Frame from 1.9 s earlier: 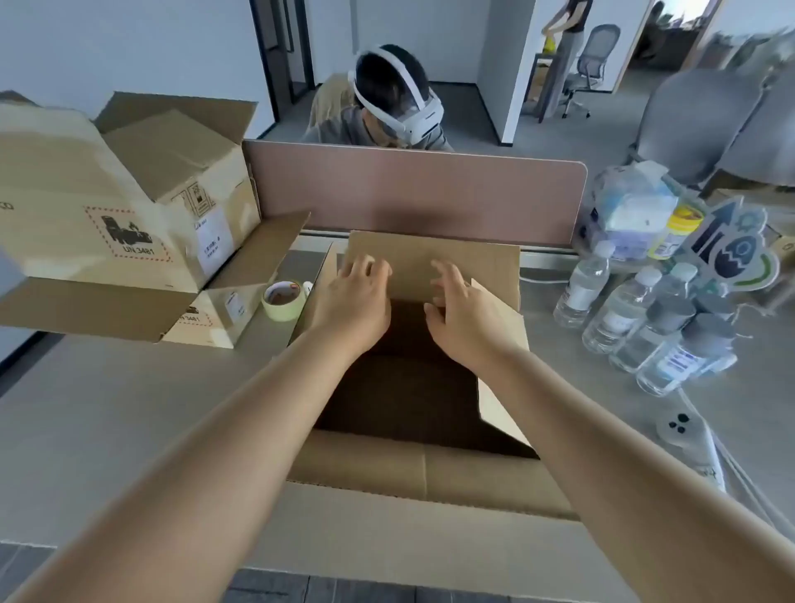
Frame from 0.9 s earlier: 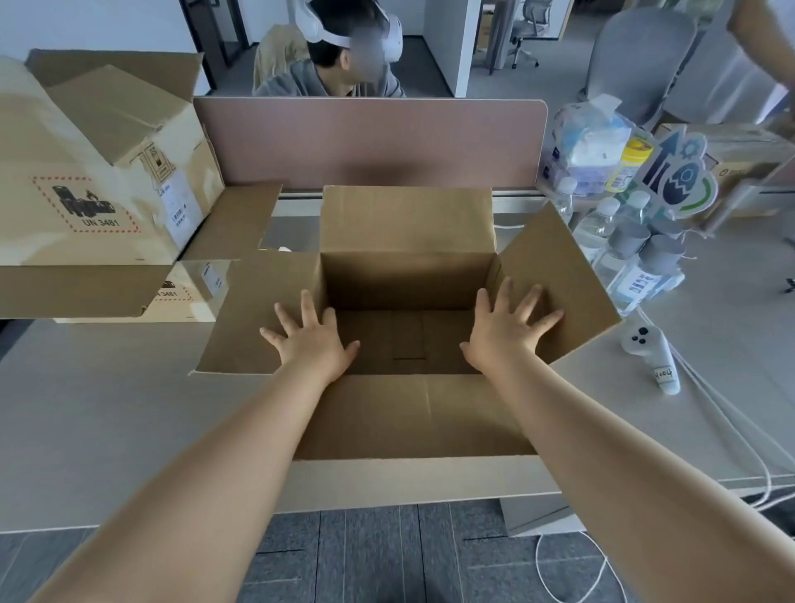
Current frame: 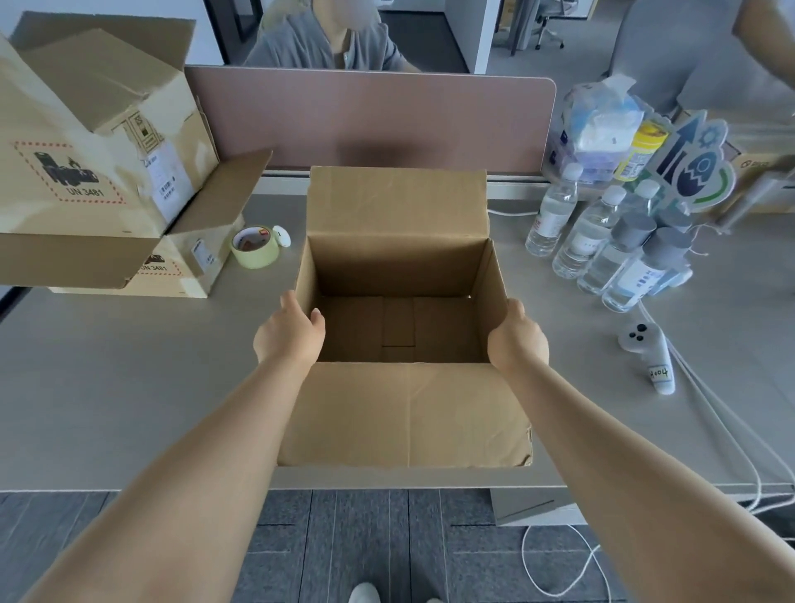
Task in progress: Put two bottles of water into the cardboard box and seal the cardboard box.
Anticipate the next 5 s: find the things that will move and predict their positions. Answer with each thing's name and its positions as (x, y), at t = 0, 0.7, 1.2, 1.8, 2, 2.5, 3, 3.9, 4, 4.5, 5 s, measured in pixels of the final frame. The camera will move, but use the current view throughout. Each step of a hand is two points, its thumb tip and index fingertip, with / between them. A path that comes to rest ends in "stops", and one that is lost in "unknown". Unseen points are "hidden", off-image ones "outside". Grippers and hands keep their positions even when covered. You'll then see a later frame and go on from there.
water bottle with white cap: (588, 234) (588, 234) (588, 234) (588, 234) (588, 234) (588, 234) (584, 237) (450, 234) (397, 266) (364, 345) (375, 351)
water bottle with wide gray cap: (643, 271) (643, 271) (643, 271) (643, 271) (643, 271) (643, 271) (648, 271) (527, 230) (481, 263) (427, 347) (425, 349)
left hand: (309, 307)/(285, 294) (340, 404)/(324, 347) (342, 400)/(315, 316) (457, 280)/(448, 232) (532, 268)/(529, 225) (599, 223)/(617, 181) (608, 223)/(590, 206) (482, 120)/(446, 134) (424, 160)/(391, 173) (379, 276)/(358, 283) (375, 284)/(356, 293)
right hand: (514, 332)/(513, 307) (468, 408)/(472, 328) (466, 408)/(477, 317) (510, 283)/(525, 256) (573, 268)/(582, 247) (663, 241)/(682, 216) (646, 263)/(672, 235) (510, 163)/(529, 157) (453, 195)/(472, 192) (402, 293)/(435, 289) (408, 301)/(427, 280)

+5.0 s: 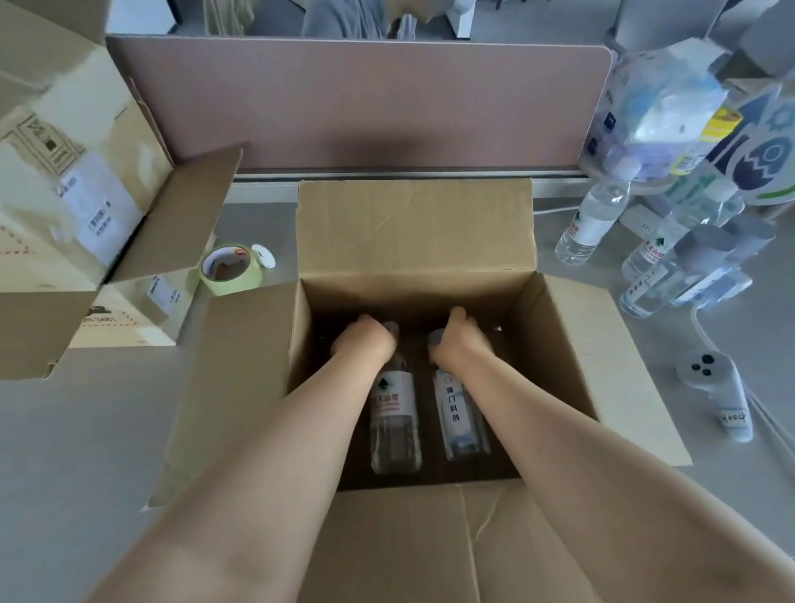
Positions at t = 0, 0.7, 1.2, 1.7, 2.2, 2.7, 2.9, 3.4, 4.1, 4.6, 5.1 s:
brown PICO cardboard box: (422, 385) (422, 385) (426, 374) (433, 382) (436, 381) (442, 382) (438, 374) (432, 358) (430, 362) (440, 381) (440, 347)
water bottle with white cap: (394, 404) (449, 428) (449, 428) (449, 428) (449, 428) hidden hidden hidden hidden hidden hidden
water bottle with wide gray cap: (457, 404) (525, 424) (525, 424) (525, 424) hidden hidden hidden hidden hidden hidden hidden
left hand: (391, 323)/(366, 332) (374, 452)/(345, 423) (322, 485)/(260, 496) (312, 510)/(290, 503) (288, 505)/(310, 499) (168, 477)/(291, 435) (284, 445)/(292, 433) (324, 382)/(266, 332) (281, 237)/(310, 245) (317, 316)/(316, 282) (278, 285)/(287, 279)
right hand: (434, 345)/(454, 314) (519, 455)/(531, 409) (541, 477)/(598, 445) (545, 495)/(585, 460) (639, 457)/(611, 444) (611, 475)/(608, 429) (576, 447)/(612, 397) (427, 370)/(441, 312) (403, 309)/(444, 252) (390, 316)/(403, 303) (368, 281)/(389, 243)

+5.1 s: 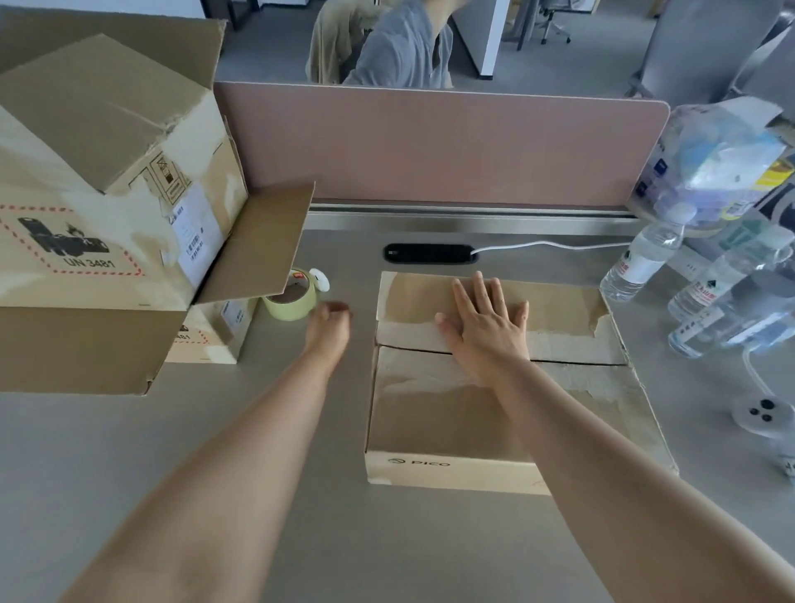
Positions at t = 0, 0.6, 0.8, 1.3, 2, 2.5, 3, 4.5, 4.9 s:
brown PICO cardboard box: (503, 379) (502, 352) (504, 354) (509, 379) (509, 379) (522, 377) (551, 378) (550, 374) (540, 373)
roll of yellowish packing tape: (289, 295) (304, 297) (335, 284) (507, 277) (616, 295) (614, 330) (619, 337) (597, 334) (589, 336)
small white round cutter: (319, 280) (331, 285) (350, 257) (539, 259) (641, 299) (642, 335) (661, 347) (636, 357) (627, 375)
left hand: (345, 311)/(351, 305) (318, 330)/(316, 316) (339, 310)/(331, 292) (480, 318)/(471, 301) (607, 304)/(572, 270) (588, 341)/(574, 292) (588, 343)/(578, 291) (569, 356)/(571, 283) (565, 353)/(564, 291)
right hand: (439, 313)/(456, 276) (438, 292)/(455, 257) (439, 294)/(457, 260) (537, 309)/(538, 261) (639, 291)/(637, 291) (634, 332)/(633, 332) (667, 340)/(663, 337) (611, 360)/(613, 363) (616, 366)/(609, 392)

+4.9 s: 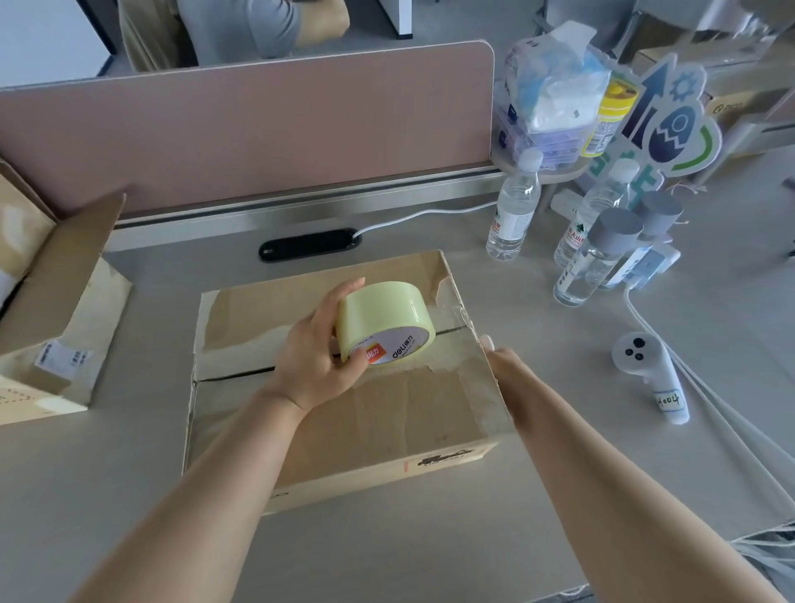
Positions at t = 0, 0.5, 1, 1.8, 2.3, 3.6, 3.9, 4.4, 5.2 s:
brown PICO cardboard box: (342, 373) (334, 374) (329, 378) (327, 388) (318, 389) (285, 396) stops
roll of yellowish packing tape: (386, 323) (385, 323) (389, 321) (338, 327) (348, 331) (252, 351) (255, 353) (277, 349) (214, 359)
small white round cutter: (486, 343) (492, 303) (466, 292) (431, 287) (411, 306) (382, 313) (347, 320) (340, 322) (306, 324)
left hand: (369, 346)/(362, 277) (370, 337)/(347, 295) (378, 348)/(358, 301) (318, 332)/(312, 300) (342, 367)/(322, 317) (236, 381)/(226, 352) (233, 378)/(231, 350) (255, 382)/(248, 357) (169, 332)/(207, 335)
right hand: (469, 338)/(470, 364) (449, 317)/(475, 312) (450, 306)/(463, 299) (424, 305)/(425, 304) (397, 354)/(390, 325) (372, 358)/(373, 337) (338, 377)/(338, 343) (324, 370)/(325, 341) (290, 366)/(294, 338)

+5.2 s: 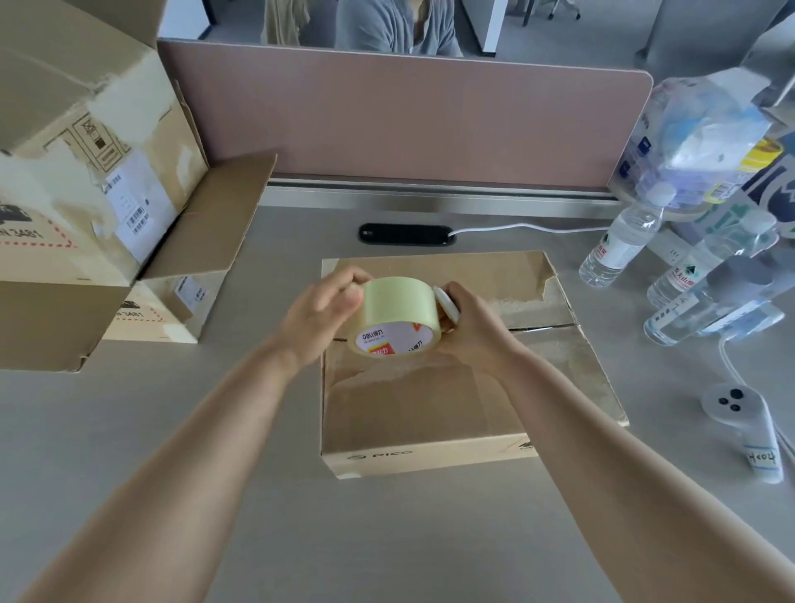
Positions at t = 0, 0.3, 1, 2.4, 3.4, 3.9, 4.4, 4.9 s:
brown PICO cardboard box: (460, 361) (461, 356) (459, 357) (447, 354) (446, 355) (441, 356) (413, 362) (415, 353)
roll of yellowish packing tape: (394, 317) (382, 315) (285, 331) (283, 355) (286, 379) (286, 394) (256, 404) (255, 405)
small white round cutter: (446, 305) (457, 286) (450, 286) (381, 276) (375, 279) (375, 281) (367, 330) (302, 378)
left hand: (374, 283)/(381, 295) (381, 289)/(351, 309) (316, 275)/(287, 306) (291, 306)/(268, 327) (299, 363)/(295, 378) (316, 378)/(305, 367) (301, 375)/(294, 386) (305, 379)/(296, 387)
right hand: (421, 341)/(433, 315) (447, 289)/(455, 279) (435, 278)/(452, 286) (356, 271)/(395, 265) (354, 266)/(371, 268) (359, 267)/(360, 274) (355, 327)/(361, 319) (284, 368)/(305, 386)

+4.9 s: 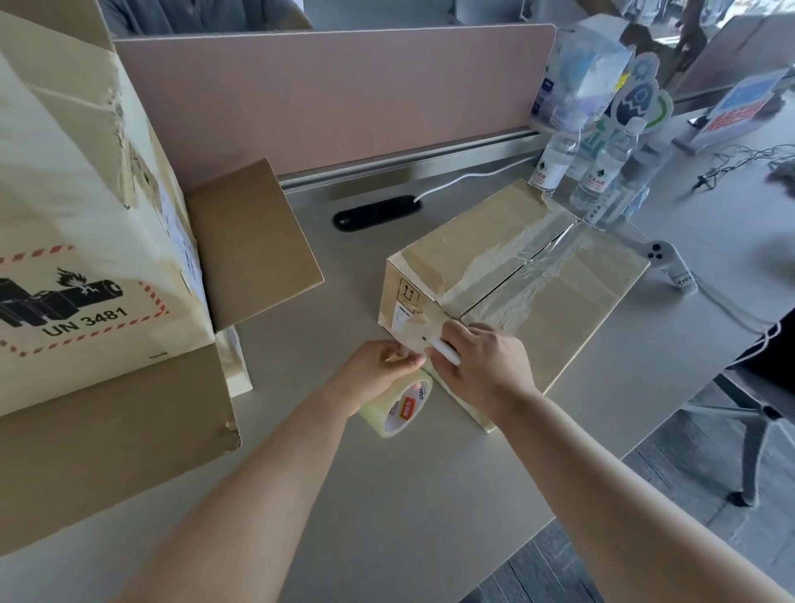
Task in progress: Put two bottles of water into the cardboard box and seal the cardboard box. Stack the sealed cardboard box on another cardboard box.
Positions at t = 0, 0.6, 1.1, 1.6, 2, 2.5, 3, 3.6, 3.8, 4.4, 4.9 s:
brown PICO cardboard box: (512, 292) (512, 292) (512, 292) (512, 292) (523, 283) (523, 284) (533, 280) (550, 273) (552, 276) (528, 313) (470, 446)
roll of yellowish packing tape: (396, 399) (373, 412) (360, 387) (384, 353) (343, 326) (314, 308) (328, 313) stops
small white round cutter: (442, 349) (426, 345) (372, 331) (387, 302) (358, 322) (352, 307) (354, 307) (354, 307) (354, 307) hidden hidden
left hand: (428, 355)/(416, 369) (398, 361)/(397, 376) (371, 343)/(375, 359) (391, 304)/(398, 323) (359, 322)/(333, 299) (344, 326)/(329, 306) (444, 302)/(432, 320) (417, 317)/(424, 329) (444, 306)/(430, 324) (417, 349)/(406, 358) (273, 578)/(255, 580)
right hand: (433, 346)/(452, 354) (411, 329)/(428, 322) (369, 315)/(374, 338) (383, 286)/(383, 299) (435, 253)/(430, 234) (435, 247)/(430, 230) (435, 250)/(429, 229) (453, 256)/(438, 227) (480, 264)/(482, 213) (536, 232)/(543, 243) (489, 304)/(512, 329)

